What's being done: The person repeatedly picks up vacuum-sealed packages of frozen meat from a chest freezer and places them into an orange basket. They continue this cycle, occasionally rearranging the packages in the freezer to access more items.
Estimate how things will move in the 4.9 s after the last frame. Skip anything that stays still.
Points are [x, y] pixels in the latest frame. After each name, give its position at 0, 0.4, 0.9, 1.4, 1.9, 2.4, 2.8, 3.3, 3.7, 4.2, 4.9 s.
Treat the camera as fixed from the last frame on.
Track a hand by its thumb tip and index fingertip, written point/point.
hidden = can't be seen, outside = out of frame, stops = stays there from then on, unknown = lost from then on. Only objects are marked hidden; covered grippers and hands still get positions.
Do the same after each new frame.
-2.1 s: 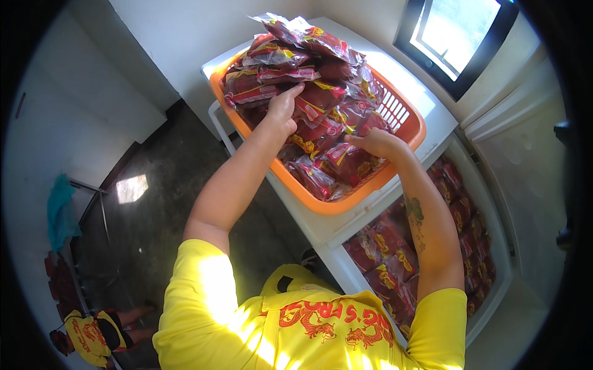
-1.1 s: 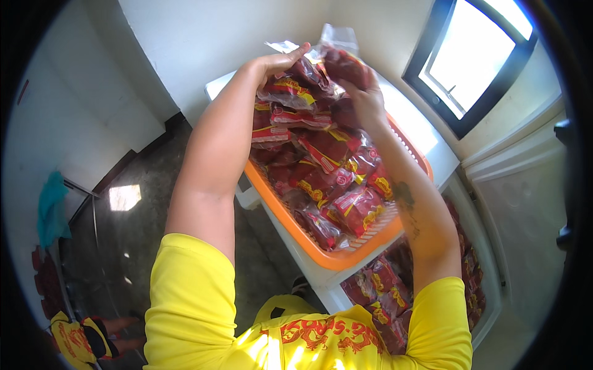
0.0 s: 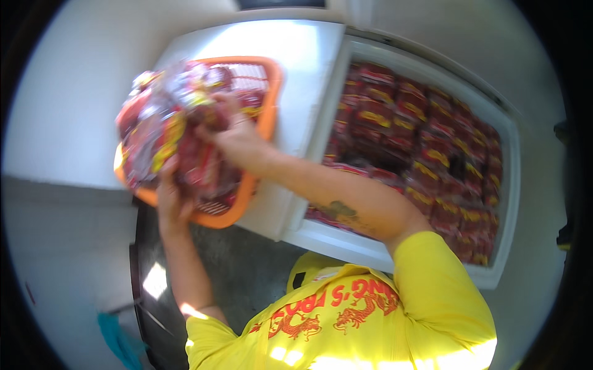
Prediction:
red meat package with yellow label: [202, 102] [468, 145] [493, 194] [490, 196] [504, 198] stops
red meat package with yellow label: [178, 153] [219, 180] [400, 209] [439, 214] [479, 212] [466, 193] [468, 194] [466, 195] hidden hidden hidden
red meat package with yellow label: [156, 143] [181, 164] [380, 187] [423, 194] [466, 226] [438, 218] [436, 219] [432, 207] [457, 184] [455, 192] [451, 192]
left hand: [169, 159]/[177, 143] [156, 199]/[161, 174] [378, 213]/[374, 181] [438, 204]/[419, 180] [472, 220]/[464, 204] [447, 216]/[433, 202] [443, 217]/[431, 204] [438, 209]/[427, 190] [461, 178]/[457, 165] [453, 197]/[445, 182] [453, 192]/[447, 172]
right hand: [195, 124]/[205, 94] [458, 157]/[451, 129] [484, 200]/[494, 192] [481, 195]/[491, 187] [482, 215]/[471, 193] [473, 193]/[478, 179] [457, 197]/[459, 180] [463, 193]/[469, 176] [470, 201]/[469, 181] [473, 197]/[474, 179] [456, 196]/[461, 180]

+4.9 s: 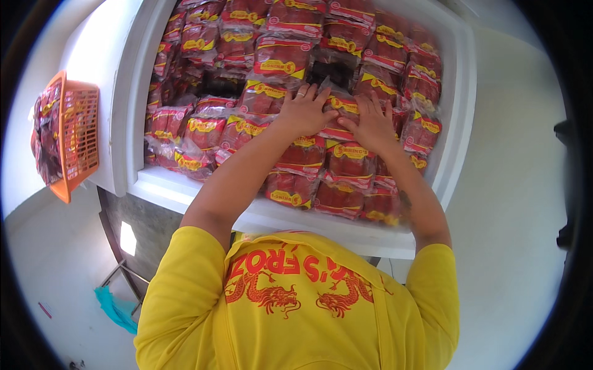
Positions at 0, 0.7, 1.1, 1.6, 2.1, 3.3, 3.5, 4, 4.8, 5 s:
red meat package with yellow label: hidden hidden [33, 131] [44, 112] [23, 142] [402, 106] [434, 91] [429, 102] [475, 93] [475, 93]
red meat package with yellow label: hidden hidden [33, 167] [49, 137] [39, 157] [57, 148] [52, 151] hidden [408, 48] [435, 65]
red meat package with yellow label: hidden hidden hidden hidden [50, 150] [63, 161] [59, 162] [26, 207] [384, 99] [348, 61]
left hand: [334, 113]/[325, 85] [113, 184]/[108, 163] [50, 166]/[46, 159] [40, 150]/[45, 151] [40, 157]/[38, 154] [48, 147]/[50, 144] [39, 161]/[41, 160] unknown
right hand: [342, 119]/[359, 96] [311, 51]/[311, 42] [80, 98]/[79, 90] [48, 95]/[59, 79] [30, 128]/[28, 105] [391, 103]/[412, 90] [433, 96]/[452, 85] [395, 101]/[414, 85] [412, 53]/[400, 45] [446, 59]/[441, 60]

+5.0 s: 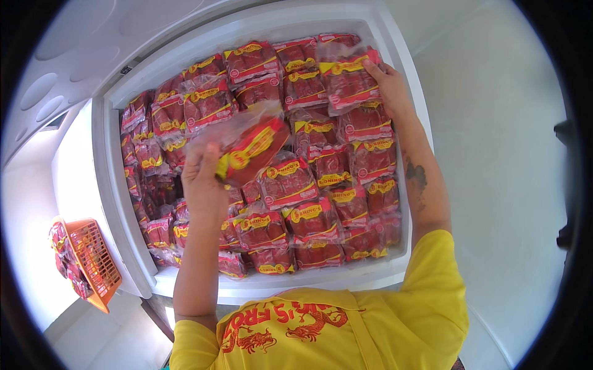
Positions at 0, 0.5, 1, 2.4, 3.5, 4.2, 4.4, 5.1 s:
red meat package with yellow label: [248, 148] [252, 179] [249, 180] [342, 48] hidden hidden hidden [348, 48]
red meat package with yellow label: hidden hidden hidden hidden [64, 228] [53, 240] [56, 247] [300, 87]
red meat package with yellow label: hidden hidden hidden hidden hidden [63, 271] [61, 261] [79, 297]
red meat package with yellow label: hidden hidden hidden hidden [81, 278] [57, 268] [56, 260] [73, 305]
left hand: [210, 145]/[214, 140] [203, 171]/[210, 169] [209, 167]/[213, 162] [190, 230]/[191, 215] [79, 283]/[78, 279] [53, 271]/[54, 264] [52, 266]/[53, 258] [76, 317]/[71, 312]
right hand: [361, 62]/[362, 61] [331, 98]/[329, 68] [333, 102]/[350, 71] [324, 68]/[338, 44] [61, 220]/[68, 211] [53, 231]/[55, 225] [62, 244]/[59, 232] [306, 81]/[328, 70]

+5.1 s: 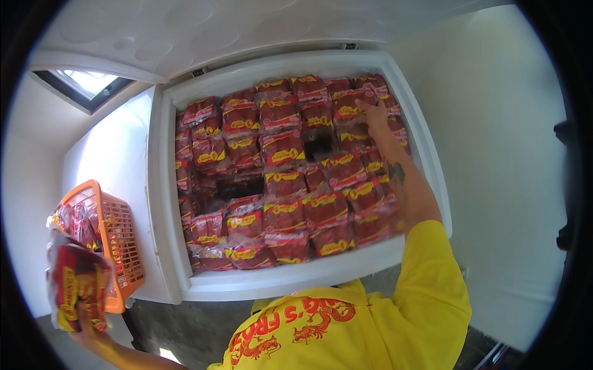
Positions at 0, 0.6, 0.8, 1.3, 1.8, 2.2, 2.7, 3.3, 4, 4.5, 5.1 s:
red meat package with yellow label: [352, 105] [337, 85] [339, 84] stops
red meat package with yellow label: [93, 273] [229, 184] [267, 164] [349, 154] [344, 107] stops
red meat package with yellow label: [74, 287] [241, 220] [277, 202] [341, 188] [321, 194] [313, 190] [352, 131] [349, 137] [351, 132] hidden hidden
left hand: [76, 301]/[68, 296] [255, 235]/[224, 220] [286, 217]/[265, 195] [333, 205]/[333, 176] [318, 216]/[311, 189] [317, 208]/[307, 186] [328, 166]/[309, 157] [313, 191]/[298, 178] [280, 247]/[267, 233] [177, 308]/[167, 295] [105, 269]/[99, 263]
right hand: [356, 100]/[365, 96] [328, 97]/[335, 77] [328, 92]/[336, 74] [352, 143]/[337, 137] [336, 120]/[330, 100] [334, 123]/[328, 96] [353, 127]/[354, 109] [340, 156]/[335, 129] [341, 146]/[340, 118] [300, 125]/[296, 103] [96, 229]/[101, 203]

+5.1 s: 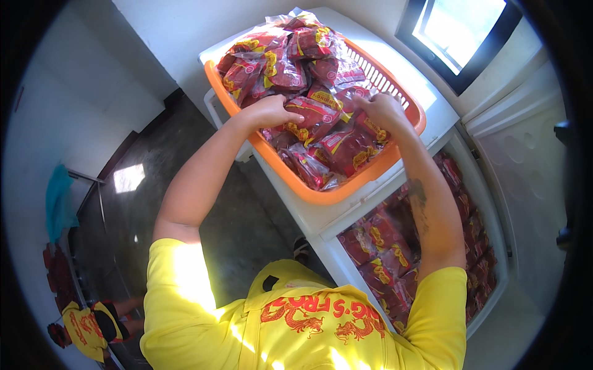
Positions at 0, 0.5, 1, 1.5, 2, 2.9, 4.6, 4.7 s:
red meat package with yellow label: [354, 102] [347, 97] [466, 248] [461, 297] [463, 293] hidden hidden hidden
red meat package with yellow label: [310, 118] [313, 125] [215, 102] [403, 245] [453, 298] [461, 292] hidden hidden
red meat package with yellow label: hidden hidden hidden hidden hidden hidden [458, 139] [471, 161]
red meat package with yellow label: hidden hidden hidden hidden hidden hidden [315, 96] [297, 88]
left hand: [302, 124]/[287, 104] [314, 121]/[318, 113] [196, 79]/[203, 73] [401, 238]/[393, 205] [451, 292]/[446, 276] [434, 296]/[434, 280] [323, 119]/[324, 103] [289, 87]/[288, 77]
right hand: [351, 105]/[375, 103] [325, 93]/[355, 86] [477, 257]/[483, 251] [469, 298]/[481, 296] [455, 295]/[468, 288] [463, 282]/[476, 279] [444, 149]/[462, 135] [464, 176]/[486, 166]

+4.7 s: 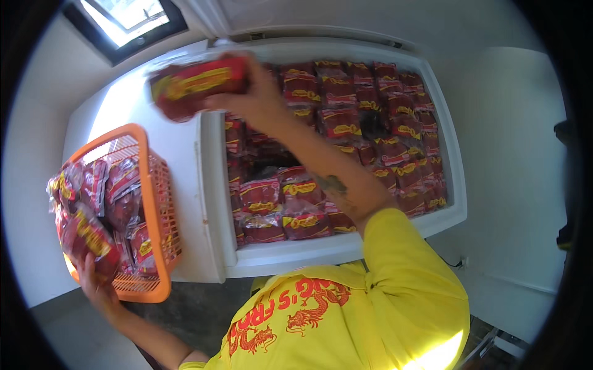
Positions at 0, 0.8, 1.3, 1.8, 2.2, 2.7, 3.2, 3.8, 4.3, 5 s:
red meat package with yellow label: [199, 85] [360, 94] [367, 90] [367, 90] [367, 90] hidden hidden hidden hidden hidden
red meat package with yellow label: [91, 242] [225, 185] [368, 92] [365, 65] [361, 69] [365, 66] hidden hidden hidden [370, 70]
red meat package with yellow label: hidden hidden hidden hidden hidden hidden [87, 203] [95, 189] [84, 211] [401, 131]
red meat package with yellow label: hidden hidden hidden hidden hidden hidden [64, 258] [68, 227] [61, 218] [113, 254]
left hand: [87, 255]/[84, 242] [231, 196]/[195, 182] [360, 106]/[339, 96] [343, 112]/[324, 101] [323, 148]/[306, 136] [303, 193]/[287, 175] [82, 245]/[78, 237] [70, 241]/[67, 244] [61, 229]/[61, 221] [104, 281]/[95, 263]
right hand: [208, 106]/[218, 62] [355, 89]/[363, 74] [371, 97]/[366, 87] [360, 70]/[376, 62] [344, 79]/[348, 62] [360, 77]/[361, 62] [284, 106]/[274, 97] [93, 164]/[105, 158] [109, 216]/[101, 181] [399, 129]/[408, 120]

